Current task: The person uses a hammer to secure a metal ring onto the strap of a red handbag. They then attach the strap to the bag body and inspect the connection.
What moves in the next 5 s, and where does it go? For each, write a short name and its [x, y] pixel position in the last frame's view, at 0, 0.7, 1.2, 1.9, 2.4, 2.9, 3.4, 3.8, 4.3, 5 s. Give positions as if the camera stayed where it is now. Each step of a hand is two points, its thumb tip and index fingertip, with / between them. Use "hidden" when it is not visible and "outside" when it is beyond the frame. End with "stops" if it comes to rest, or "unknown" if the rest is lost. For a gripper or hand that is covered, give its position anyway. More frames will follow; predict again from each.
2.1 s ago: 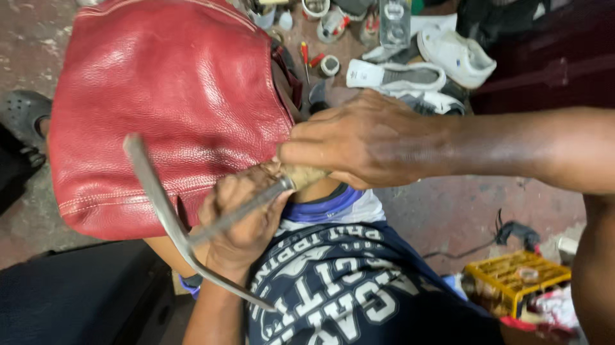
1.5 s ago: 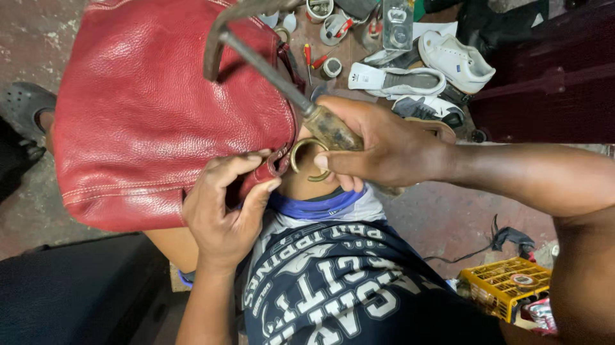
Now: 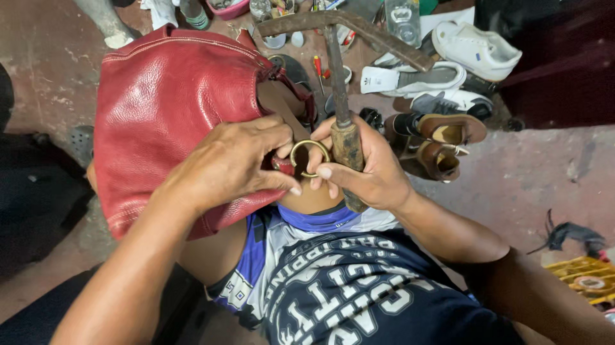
red leather handbag: [183, 120] [295, 198] [293, 174] [288, 180] [228, 152] [225, 158] [215, 166] [209, 170] stops
metal hammer with wooden handle: [340, 96] [412, 70] [369, 98] [356, 115] [339, 102] [341, 114] [302, 103] [329, 113] [347, 102] [378, 86]
brass metal ring: [309, 158] [317, 165] [324, 128] [329, 128] [325, 139] [324, 132] [311, 126] [310, 132] [308, 129] [318, 136]
left hand: [297, 193]/[279, 156] [277, 171]/[273, 154] [311, 133]/[307, 108] [308, 133]/[292, 115] [312, 136]/[292, 125] [313, 135]/[292, 122] [297, 152]/[279, 131] [306, 152]/[278, 140] [304, 149]/[280, 139] [298, 155]/[280, 144]
right hand: [319, 169]/[317, 136] [334, 195]/[349, 134] [333, 153]/[339, 119] [332, 149]/[350, 120] [336, 144]/[348, 107] [330, 143]/[349, 126] [319, 126]/[327, 116] [308, 133]/[318, 121] [309, 128]/[316, 118] [328, 145]/[340, 133]

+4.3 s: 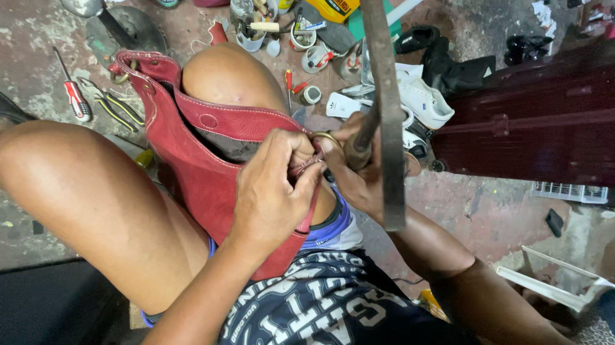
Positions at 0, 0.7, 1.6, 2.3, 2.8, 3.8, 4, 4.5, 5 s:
red leather handbag: [209, 177] [212, 173] [234, 166] [255, 133] [250, 147] [241, 152] [243, 152] [244, 161] [241, 184]
metal hammer with wooden handle: [373, 125] [401, 115] [372, 112] [397, 111] [394, 128] [403, 139] [386, 131] [391, 137] [392, 145]
brass metal ring: [326, 144] [329, 152] [329, 159] [339, 159] [330, 176] [335, 173] [334, 173] [333, 174] [338, 183]
left hand: [320, 163]/[304, 149] [315, 169]/[305, 154] [310, 161]/[309, 135] [333, 171]/[327, 134] [325, 194]/[312, 170] [314, 179]/[310, 164] [320, 178]/[312, 155] [342, 198]/[314, 153] [333, 203]/[331, 157]
right hand: [326, 143]/[338, 133] [340, 163]/[353, 153] [338, 147]/[339, 143] [351, 157]/[354, 140] [342, 177]/[349, 158] [340, 184]/[354, 160] [335, 190]/[343, 163] [348, 184]/[359, 164] [347, 192]/[352, 177]

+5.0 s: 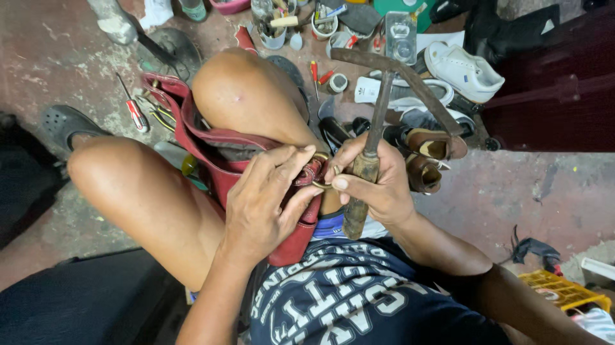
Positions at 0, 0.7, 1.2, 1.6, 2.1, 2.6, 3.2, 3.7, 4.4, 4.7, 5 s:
red leather handbag: [226, 177] [230, 259] [182, 280] [87, 253] outside outside [53, 302] [141, 306] [194, 187] [178, 150] [192, 144]
metal hammer with wooden handle: [377, 129] [367, 139] [273, 161] [263, 156] [217, 154] [210, 151] [205, 160] [205, 160] hidden hidden hidden
brass metal ring: [324, 171] [104, 197] [41, 223] outside hidden hidden hidden hidden [78, 236] [96, 194] [111, 171]
left hand: [319, 190]/[307, 147] [109, 226]/[107, 188] [40, 266]/[43, 207] outside outside outside outside outside [39, 222]/[87, 196] [57, 196]/[106, 174] [72, 180]/[120, 164]
right hand: [338, 179]/[343, 164] [341, 169]/[341, 155] [268, 174]/[265, 169] [257, 156]/[256, 155] [201, 156]/[206, 141] [202, 166]/[210, 148] [87, 188]/[102, 213] outside outside outside outside

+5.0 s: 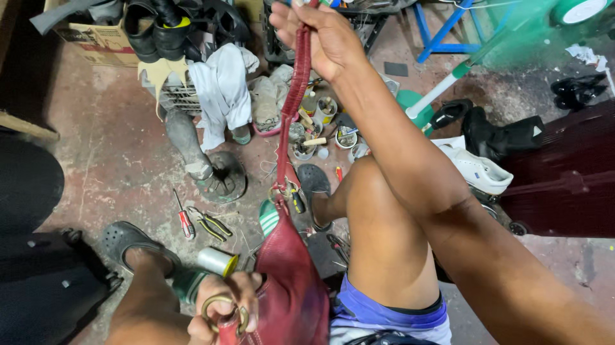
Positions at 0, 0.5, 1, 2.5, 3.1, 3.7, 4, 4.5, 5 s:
red leather handbag: [288, 283] [289, 272] [279, 291] [270, 295] [284, 279] [269, 288] [231, 309] [225, 324] [205, 328]
brass metal ring: [222, 311] [229, 294] [227, 291] [217, 317] [221, 301] [215, 273] [192, 238] [178, 251] [165, 264]
left hand: [195, 324]/[228, 303] [202, 305]/[237, 285] [199, 309]/[234, 285] [187, 333]/[223, 312] [194, 307]/[226, 289] [188, 263]/[216, 249] [154, 233]/[184, 217] [161, 231]/[167, 222] [131, 248]/[147, 240]
right hand: [297, 1]/outside outside [246, 24]/[239, 8] outside outside [239, 44]/[237, 38] [199, 157]/[205, 147] [195, 227]/[200, 227] [199, 232]/[195, 238]

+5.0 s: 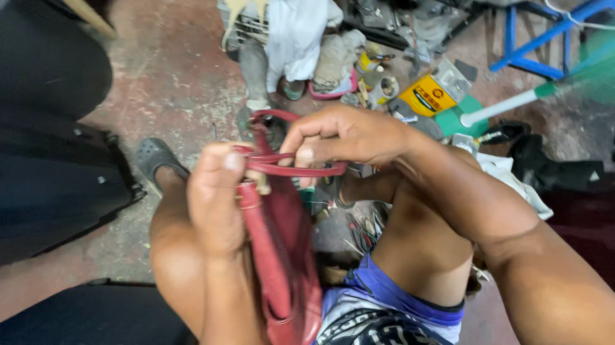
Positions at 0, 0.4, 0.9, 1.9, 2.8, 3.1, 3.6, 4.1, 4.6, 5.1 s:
red leather handbag: [283, 254] [281, 239] [281, 245] [281, 184] [296, 250] [295, 252] [287, 236] [293, 229] [297, 242] [308, 273]
brass metal ring: [256, 182] [233, 204] [235, 228] [303, 256] [285, 195] [279, 191] [252, 218] [256, 220] [270, 211] [286, 224]
left hand: [232, 155]/[243, 153] [197, 181]/[217, 177] [197, 206]/[219, 195] [330, 264]/[325, 242] [255, 175]/[276, 162] [253, 171]/[270, 159] [211, 200]/[244, 173] [213, 208]/[251, 178] [217, 199]/[266, 175] [252, 200]/[275, 187]
right hand: [304, 160]/[289, 166] [331, 171]/[316, 175] [323, 99]/[289, 117] [298, 125]/[282, 116] [319, 171]/[314, 174] [318, 162]/[305, 159] [332, 144]/[319, 140] [351, 130]/[335, 124] [345, 137]/[326, 147] [333, 159]/[320, 158]

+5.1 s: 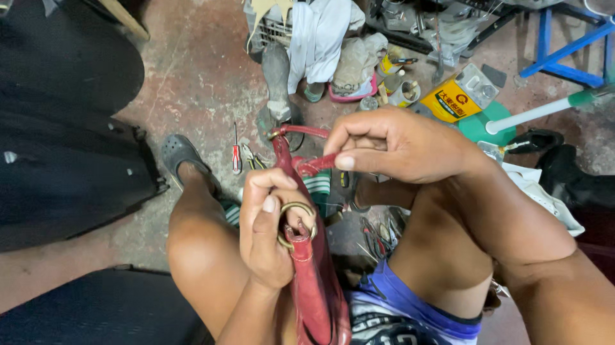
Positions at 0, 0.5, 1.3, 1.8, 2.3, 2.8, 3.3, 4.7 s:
red leather handbag: [315, 273] [346, 326] outside outside outside outside outside outside
brass metal ring: [297, 223] [324, 264] [336, 297] [342, 306] [355, 305] [387, 305] [392, 288] [378, 298]
left hand: [265, 199]/[288, 187] [299, 238]/[301, 228] [310, 277]/[314, 262] [316, 280]/[321, 266] [337, 278]/[340, 262] [370, 285]/[368, 269] [379, 255]/[383, 246] [361, 276]/[372, 265]
right hand: [346, 163]/[333, 161] [394, 255]/[380, 246] [403, 301]/[382, 295] [400, 299]/[384, 289] [399, 289]/[395, 282] [412, 302]/[393, 280] [419, 271]/[398, 291] [403, 299]/[402, 289]

